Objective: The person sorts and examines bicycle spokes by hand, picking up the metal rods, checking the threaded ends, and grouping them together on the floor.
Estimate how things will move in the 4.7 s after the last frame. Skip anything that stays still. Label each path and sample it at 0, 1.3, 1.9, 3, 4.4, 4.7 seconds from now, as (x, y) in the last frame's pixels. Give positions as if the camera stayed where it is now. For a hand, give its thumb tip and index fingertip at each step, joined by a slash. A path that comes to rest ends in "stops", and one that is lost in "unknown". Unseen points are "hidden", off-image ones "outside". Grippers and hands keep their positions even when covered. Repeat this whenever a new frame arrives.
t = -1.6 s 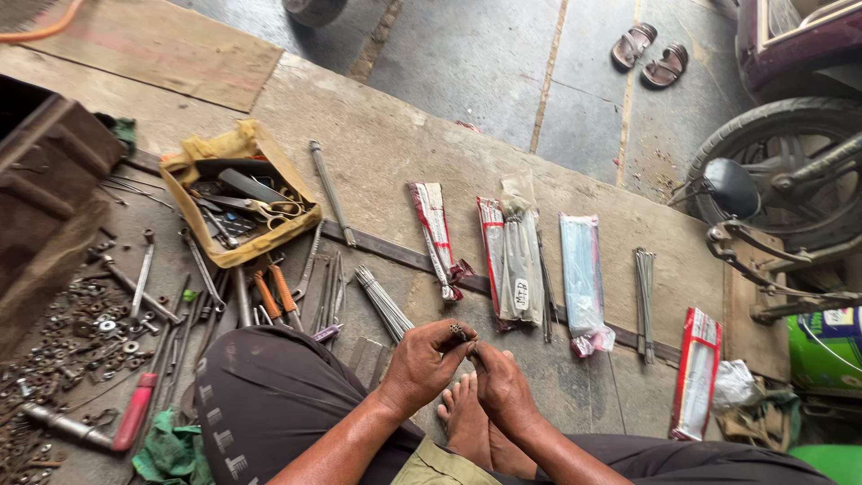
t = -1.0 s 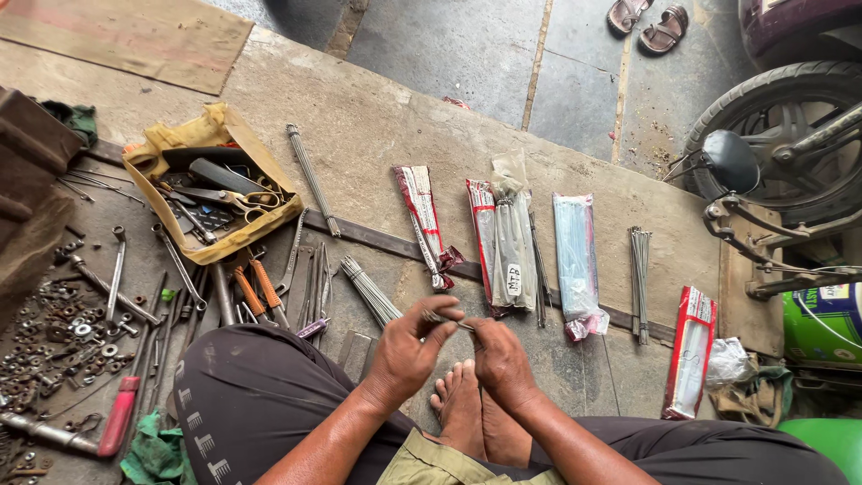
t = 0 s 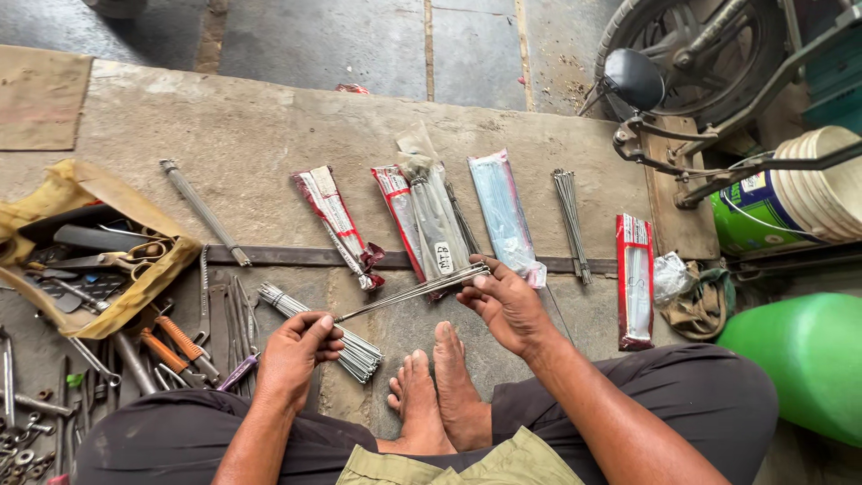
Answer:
bunch of dull steel spokes: (411, 292) (391, 314) (381, 376) (325, 326) (391, 348) (422, 326)
left hand: (325, 320)/(332, 319) (356, 337)/(353, 327) (365, 333)/(371, 315) (286, 295)/(283, 297) (378, 363)/(377, 353) (409, 352)/(410, 330)
right hand: (479, 280)/(473, 257) (419, 300)/(407, 294) (361, 379)/(370, 399) (402, 356)/(372, 359) (410, 347)/(401, 338) (437, 323)/(450, 306)

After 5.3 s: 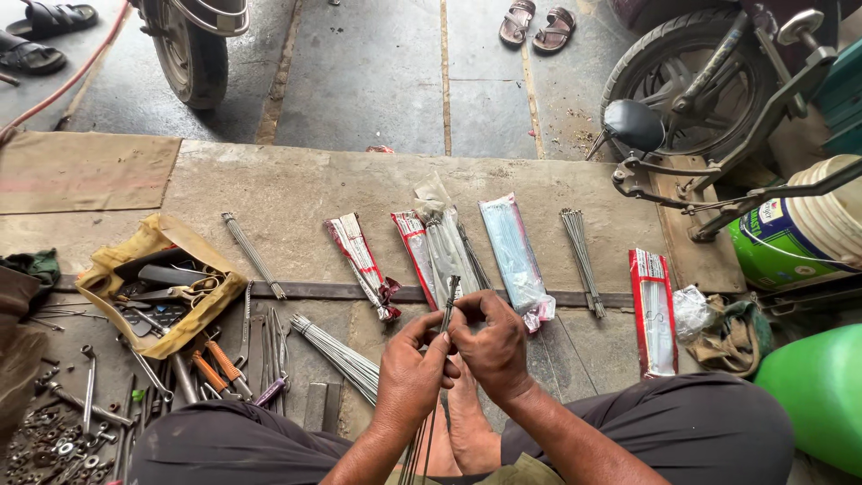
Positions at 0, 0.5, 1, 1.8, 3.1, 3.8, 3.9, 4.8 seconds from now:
bunch of dull steel spokes: (434, 370) (466, 316) (439, 304) (430, 338) (426, 330) (390, 329) (399, 338) (408, 342)
left hand: (448, 334)/(448, 317) (464, 330)/(466, 301) (427, 332)/(431, 308) (421, 362)/(423, 345) (406, 354)/(419, 352) (378, 347)/(388, 348) (391, 359)/(396, 355) (405, 355)/(419, 362)
right hand: (456, 312)/(463, 306) (487, 298)/(493, 293) (479, 296)/(482, 278) (467, 312)/(466, 315) (451, 299)/(442, 324) (433, 343)/(436, 344) (436, 337)/(435, 333) (456, 321)/(454, 328)

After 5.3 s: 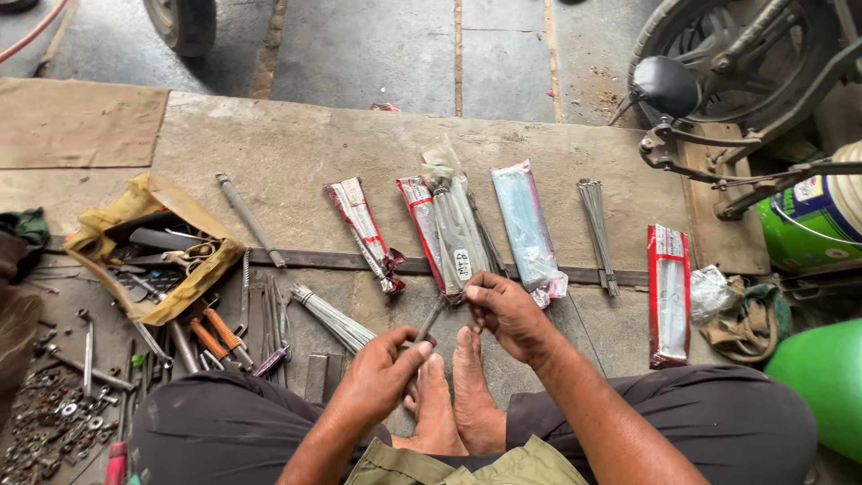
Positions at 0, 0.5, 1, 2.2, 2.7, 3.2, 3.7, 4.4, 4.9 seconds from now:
bunch of dull steel spokes: (423, 331) (428, 376) (440, 388) (464, 325) (485, 297) (486, 333) (468, 313) (445, 293) (503, 294)
red and clear spoke packet: (669, 295) (669, 295) (669, 295) (669, 295) (669, 295) (669, 295) (669, 295) (652, 294) (614, 280)
left hand: (429, 348)/(434, 353) (433, 383)/(433, 397) (442, 391)/(451, 393) (476, 310)/(491, 306) (481, 316)/(479, 312) (458, 327)/(465, 322) (456, 323)/(462, 315) (433, 310)/(433, 306) (521, 304)/(515, 294)
right hand: (472, 290)/(470, 294) (446, 312)/(447, 314) (460, 296)/(461, 303) (493, 285)/(488, 262) (484, 309)/(476, 294) (476, 321)/(473, 309) (500, 311)/(499, 287) (649, 299)/(676, 302) (619, 304)/(618, 305)

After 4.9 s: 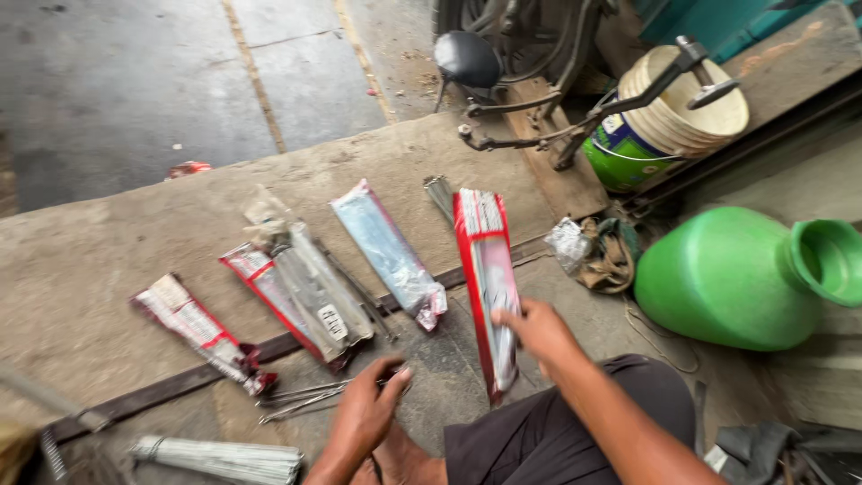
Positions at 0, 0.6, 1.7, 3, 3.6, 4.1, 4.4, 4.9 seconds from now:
red and clear spoke packet: (488, 290) (458, 431) (402, 450) (533, 278) stops
bundle of shiny silver spokes: hidden (457, 431) (371, 474) (356, 404) (526, 252) (525, 256) (526, 254) (537, 274)
left hand: (406, 372)/(398, 356) (454, 448)/(463, 465) (238, 435)/(282, 423) (279, 360)/(312, 363) (383, 393)/(389, 387) (361, 448)/(358, 429) (350, 461)/(346, 441) (355, 463)/(348, 444)
right hand: (498, 318)/(500, 315) (490, 420)/(488, 397) outside/(471, 455) (444, 346)/(444, 332) (530, 277)/(529, 278) (539, 286)/(550, 275) (521, 293)/(532, 288) (517, 290)/(514, 282)

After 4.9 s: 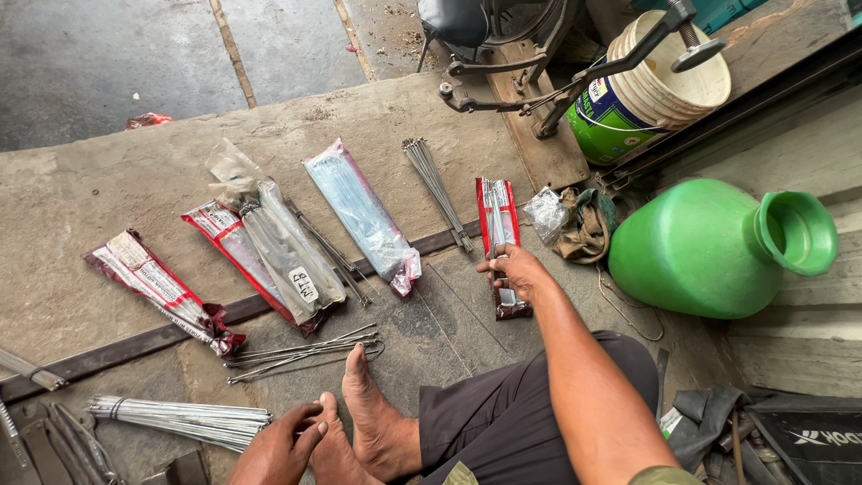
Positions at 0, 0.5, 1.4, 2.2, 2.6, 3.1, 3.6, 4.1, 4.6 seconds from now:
small bunch of dark spokes: (493, 263) (436, 290) (370, 366) (365, 447) (265, 466) outside (206, 422) (237, 421) (216, 411)
single steel spoke: hidden hidden hidden hidden hidden hidden hidden (254, 393) (401, 306)
left hand: (322, 424)/(317, 407) (319, 434)/(314, 420) (339, 435)/(334, 412) (367, 476)/(381, 471) (263, 462)/(280, 441) (178, 462)/(192, 453) (201, 409)/(217, 402) (230, 406)/(241, 393) (219, 406)/(224, 396)
right hand: (491, 262)/(488, 255) (437, 277)/(435, 281) (364, 338)/(358, 366) (355, 382)/(357, 374) (255, 426)/(254, 414) (365, 366)/(363, 355) (334, 353)/(336, 346) (284, 381)/(287, 375) (413, 313)/(410, 299)

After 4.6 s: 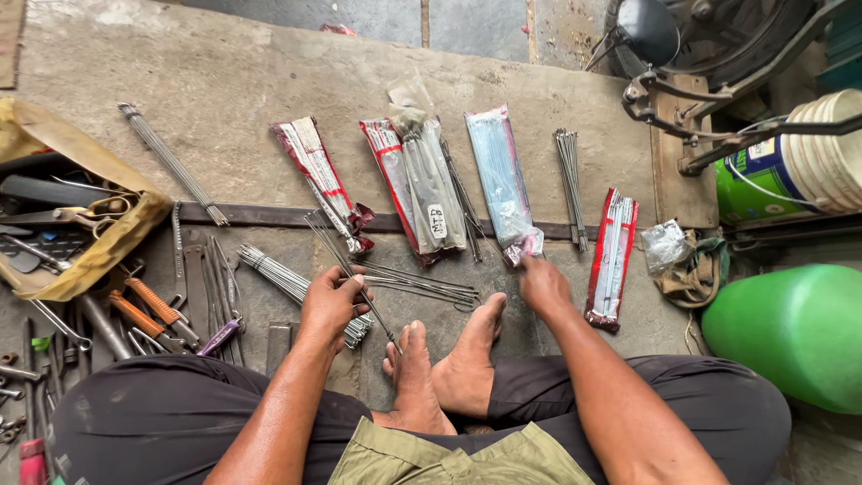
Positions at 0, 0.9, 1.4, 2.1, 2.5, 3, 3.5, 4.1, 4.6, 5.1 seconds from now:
small bunch of dark spokes: (354, 282) (361, 284) (364, 288) (383, 296) (385, 296) (385, 286) (400, 294) (391, 292) (325, 264) (340, 268)
single steel spoke: (525, 264) (529, 289) stops
left hand: (359, 278)/(363, 273) (364, 277)/(368, 273) (365, 280)/(367, 273) (383, 290)/(390, 281) (386, 289)/(392, 281) (390, 284)/(393, 277) (392, 306)/(394, 298) (388, 296)/(394, 287) (333, 264)/(339, 265) (349, 267)/(355, 271)
right hand: (525, 277)/(525, 264) (461, 287)/(460, 284) (445, 301)/(445, 290) (410, 334)/(404, 327) (413, 336)/(406, 329) (408, 332)/(403, 319) (401, 311)/(403, 310) (398, 311)/(397, 308) (456, 256)/(453, 252) (460, 281)/(464, 274)

